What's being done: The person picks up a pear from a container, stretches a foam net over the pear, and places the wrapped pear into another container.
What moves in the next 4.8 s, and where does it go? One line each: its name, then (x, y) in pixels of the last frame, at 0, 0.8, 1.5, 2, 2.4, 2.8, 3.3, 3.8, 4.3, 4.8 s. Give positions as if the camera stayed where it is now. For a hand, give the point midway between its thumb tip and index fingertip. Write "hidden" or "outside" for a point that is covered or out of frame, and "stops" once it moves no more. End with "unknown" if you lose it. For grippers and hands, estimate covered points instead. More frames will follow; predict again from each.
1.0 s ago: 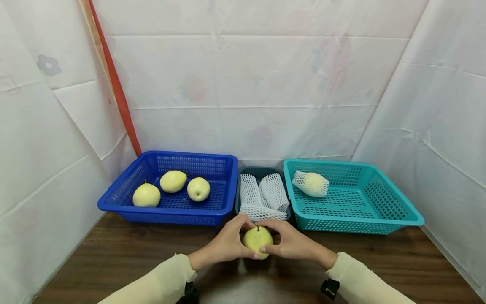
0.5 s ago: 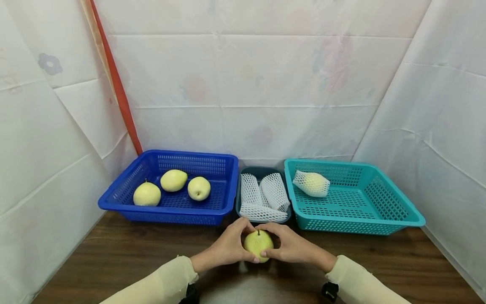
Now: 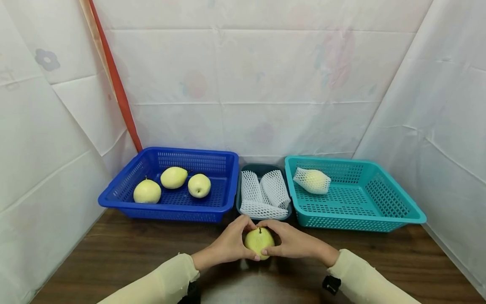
white foam net: (264, 210) (257, 210) (257, 206) (258, 194) (255, 189) (257, 184) (261, 179) (261, 186) (261, 191) (261, 196)
left hand: (252, 246) (252, 247) (252, 247) (252, 247) (253, 247) (247, 220) (241, 202) (237, 193) (242, 193) (249, 199)
right hand: (252, 240) (249, 205) (250, 201) (251, 188) (252, 181) (259, 176) (265, 175) (264, 186) (266, 191) (257, 195)

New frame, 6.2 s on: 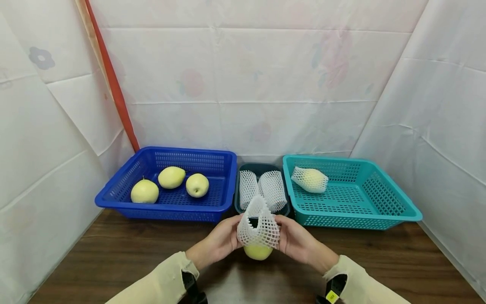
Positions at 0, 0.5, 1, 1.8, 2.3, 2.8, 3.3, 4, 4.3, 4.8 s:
yellow pear: (258, 245) (258, 245) (258, 245) (258, 244) (258, 237) (258, 234) (258, 231) (260, 225) stops
white foam net: (258, 226) (259, 232) (258, 239) (259, 242) (258, 237) (258, 234) (258, 233) (260, 227) stops
left hand: (244, 216) (241, 223) (242, 230) (240, 234) (240, 225) (244, 227) (244, 225) (249, 220) (249, 215) (251, 216)
right hand: (261, 218) (262, 226) (263, 235) (263, 235) (265, 230) (265, 226) (262, 227) (261, 220) (262, 218) (256, 219)

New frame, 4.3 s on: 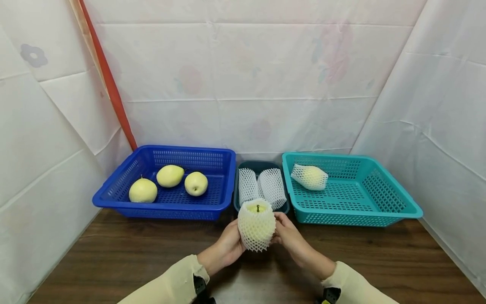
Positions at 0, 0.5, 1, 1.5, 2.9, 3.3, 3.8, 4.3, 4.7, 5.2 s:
yellow pear: (257, 223) (257, 222) (259, 224) (271, 204) (312, 185) (310, 195) (309, 199) (315, 201) stops
white foam net: (257, 225) (256, 224) (259, 226) (270, 206) (309, 184) (307, 194) (307, 198) (313, 200) stops
left hand: (248, 214) (250, 215) (253, 216) (249, 224) (210, 200) stops
right hand: (261, 216) (255, 218) (250, 223) (263, 202) (303, 187) (300, 195) (299, 200) (298, 189) (291, 204) (289, 211)

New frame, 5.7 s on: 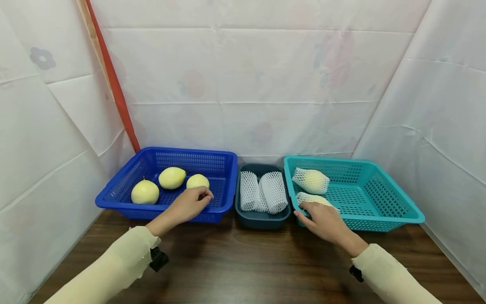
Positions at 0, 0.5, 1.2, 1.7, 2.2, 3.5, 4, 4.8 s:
yellow pear: (145, 193) (145, 193) (147, 192) (148, 192) (149, 192) (218, 177) (246, 198) (256, 225)
left hand: (204, 198) (164, 183) (136, 188) (141, 191) (144, 187) (212, 176) (243, 198) (249, 225)
right hand: (291, 213) (290, 213) (291, 214) (291, 212) (291, 213) (254, 189) (244, 193) (253, 222)

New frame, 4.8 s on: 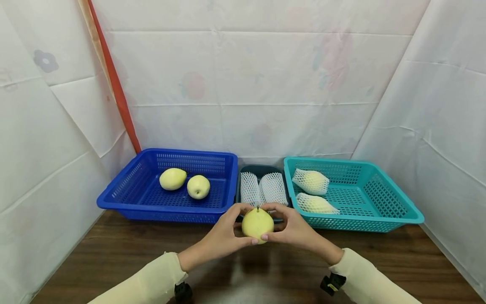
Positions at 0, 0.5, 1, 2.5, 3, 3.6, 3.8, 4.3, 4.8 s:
yellow pear: (257, 225) (258, 240) (257, 244) stops
white foam net: (273, 189) (273, 189) (273, 189) (273, 187) (272, 185) (267, 188) (265, 188) (269, 194) (277, 205)
left hand: (250, 226) (250, 241) stops
right hand: (253, 223) (253, 238) (253, 244) (261, 207) (263, 203) (260, 183) (261, 178) (269, 179) (278, 187)

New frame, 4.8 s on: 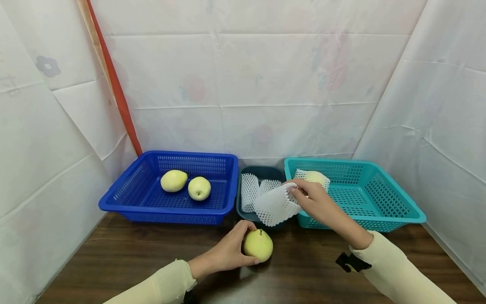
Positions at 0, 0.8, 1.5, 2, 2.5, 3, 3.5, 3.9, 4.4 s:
white foam net: (276, 204) (269, 203) (261, 205) (266, 224) (253, 214) (261, 224) (259, 236) (259, 240) (259, 242)
left hand: (251, 245) (239, 208) (238, 194) (252, 205) (245, 205) (246, 209) (244, 222) (243, 228) (242, 234)
right hand: (279, 188) (276, 187) (274, 189) (260, 204) (263, 201) (263, 214) (260, 225) (260, 228) (259, 234)

